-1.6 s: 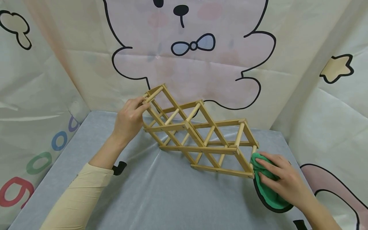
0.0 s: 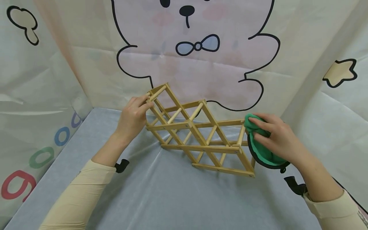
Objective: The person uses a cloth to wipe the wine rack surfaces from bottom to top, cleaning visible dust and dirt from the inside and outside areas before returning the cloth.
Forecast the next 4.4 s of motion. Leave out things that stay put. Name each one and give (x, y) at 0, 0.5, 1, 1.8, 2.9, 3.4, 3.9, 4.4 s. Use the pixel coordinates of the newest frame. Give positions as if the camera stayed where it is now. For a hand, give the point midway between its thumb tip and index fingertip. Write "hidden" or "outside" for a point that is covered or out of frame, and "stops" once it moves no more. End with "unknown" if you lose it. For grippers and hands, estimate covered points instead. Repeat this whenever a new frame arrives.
green cloth with black trim: (265, 144) (263, 153) (269, 169) (279, 193) (283, 188) (292, 172) (293, 165) (288, 161)
left hand: (149, 105) (149, 104) (149, 105) (149, 105) (149, 108) (148, 112) (147, 119) (148, 122)
right hand: (255, 128) (249, 136) (249, 152) (262, 174) (270, 168) (282, 153) (286, 147) (282, 145)

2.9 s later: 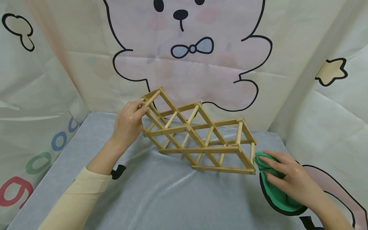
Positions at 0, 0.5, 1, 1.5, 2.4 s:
green cloth with black trim: (279, 185) (287, 170) (288, 163) (283, 159) (270, 167)
left hand: (145, 110) (145, 115) (144, 121) (144, 124) (146, 125)
right hand: (265, 167) (277, 151) (281, 146) (277, 144) (267, 153)

